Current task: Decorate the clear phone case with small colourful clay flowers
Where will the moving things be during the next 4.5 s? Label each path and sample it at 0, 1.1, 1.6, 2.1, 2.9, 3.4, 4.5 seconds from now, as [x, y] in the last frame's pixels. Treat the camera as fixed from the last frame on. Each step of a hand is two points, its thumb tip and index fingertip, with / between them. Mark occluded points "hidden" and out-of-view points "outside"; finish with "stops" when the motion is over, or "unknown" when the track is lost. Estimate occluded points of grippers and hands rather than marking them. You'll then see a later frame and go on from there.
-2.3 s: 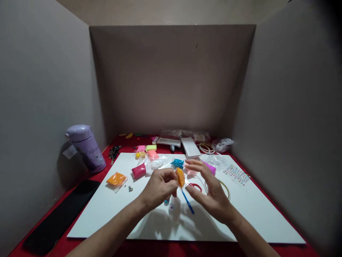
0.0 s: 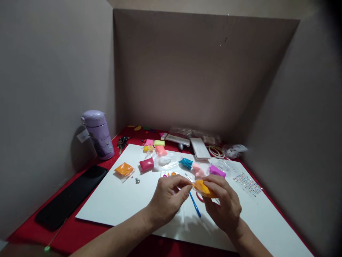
orange clay packet: [204, 188] [195, 191] [195, 191] [196, 191] [195, 193] [196, 193] [198, 192]
left hand: [193, 187]/[195, 189] [190, 189]/[188, 186] [188, 188]/[189, 190] [190, 187]/[191, 189] [186, 190]/[188, 191] [189, 186]/[188, 191] [192, 188]/[195, 186]
right hand: [202, 188]/[203, 185] [200, 191]/[196, 178] [198, 190]/[193, 177] [199, 189]/[193, 176] [193, 191]/[191, 178] [193, 191]/[190, 178] [199, 188]/[193, 175]

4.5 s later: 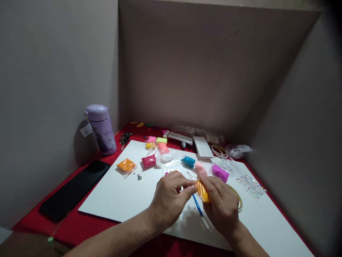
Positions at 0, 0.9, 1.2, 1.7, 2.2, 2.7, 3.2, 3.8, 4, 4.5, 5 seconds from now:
orange clay packet: [202, 191] [203, 193] [202, 193] [203, 194] [203, 195] [203, 195] [201, 195] [199, 196] [199, 195] [198, 196] [201, 198]
left hand: [197, 187]/[199, 185] [201, 192]/[202, 188] [203, 193]/[205, 186] [203, 192]/[202, 192] [198, 193]/[198, 191] [201, 194]/[200, 193] [199, 191]/[199, 194] [196, 191]/[195, 193] [194, 191]/[192, 192] [189, 189]/[195, 193] [194, 190]/[194, 197]
right hand: [203, 187]/[198, 174] [201, 187]/[198, 173] [200, 188]/[197, 174] [202, 187]/[198, 174] [202, 185]/[202, 173] [202, 185]/[198, 171] [199, 188]/[190, 176] [194, 191]/[187, 180] [194, 192]/[186, 180] [194, 198]/[192, 201] [193, 199]/[195, 204]

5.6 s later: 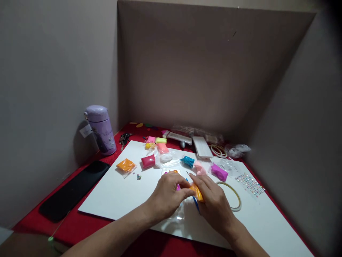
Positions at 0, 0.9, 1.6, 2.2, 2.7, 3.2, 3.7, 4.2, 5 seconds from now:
left hand: [195, 191]/[194, 194] [193, 195]/[193, 195] [194, 187]/[194, 189] [193, 189]/[200, 190] [194, 194]/[197, 195] [193, 195]/[195, 197] [193, 188]/[196, 194] stops

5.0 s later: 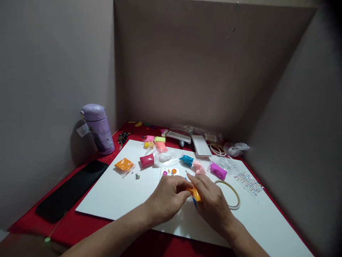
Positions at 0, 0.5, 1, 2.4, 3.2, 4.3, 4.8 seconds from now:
orange clay packet: [196, 193] [196, 194] [196, 194] [197, 191] [201, 181] [198, 179] [195, 180]
left hand: [189, 192]/[197, 193] [192, 190]/[193, 198] [191, 193]/[193, 192] [194, 188]/[190, 192] [182, 168]/[179, 172] [180, 164]/[177, 168] [180, 170]/[179, 166]
right hand: [197, 187]/[186, 176] [197, 187]/[186, 176] [197, 186]/[187, 175] [195, 185]/[187, 174] [194, 180]/[193, 174] [198, 180]/[192, 171] [195, 181]/[193, 174]

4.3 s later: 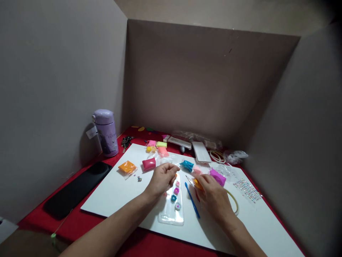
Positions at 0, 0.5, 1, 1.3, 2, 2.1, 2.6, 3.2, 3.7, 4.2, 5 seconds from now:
left hand: [181, 167]/[179, 171] [182, 173]/[181, 170] [181, 165]/[180, 173] [183, 168]/[182, 173] [176, 160]/[173, 170] [176, 159]/[173, 168] [179, 162]/[174, 168] [186, 178]/[183, 180] [185, 183]/[187, 185] [187, 182]/[185, 182] [189, 182]/[189, 182]

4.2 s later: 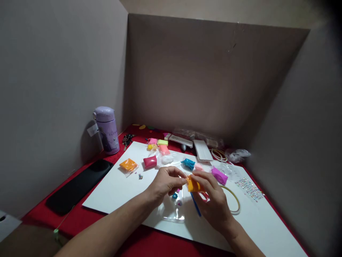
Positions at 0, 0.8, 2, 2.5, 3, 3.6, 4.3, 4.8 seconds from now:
orange clay packet: [194, 184] [193, 184] [196, 182] [198, 178] [197, 181] [197, 182] [196, 186] [195, 185]
small piece of orange clay: hidden hidden [188, 179] [183, 175] [178, 172] [181, 176] hidden hidden
left hand: [189, 180]/[186, 180] [191, 180]/[191, 180] [190, 176]/[183, 183] [187, 170]/[183, 175] [189, 174]/[185, 172] [191, 179]/[190, 179] [183, 165]/[182, 172] [177, 164]/[176, 162]
right hand: [197, 187]/[191, 177] [197, 186]/[190, 176] [199, 183]/[193, 176] [201, 181]/[196, 171] [199, 183]/[195, 175] [198, 183]/[194, 176] [200, 189]/[192, 183] [188, 164]/[189, 161]

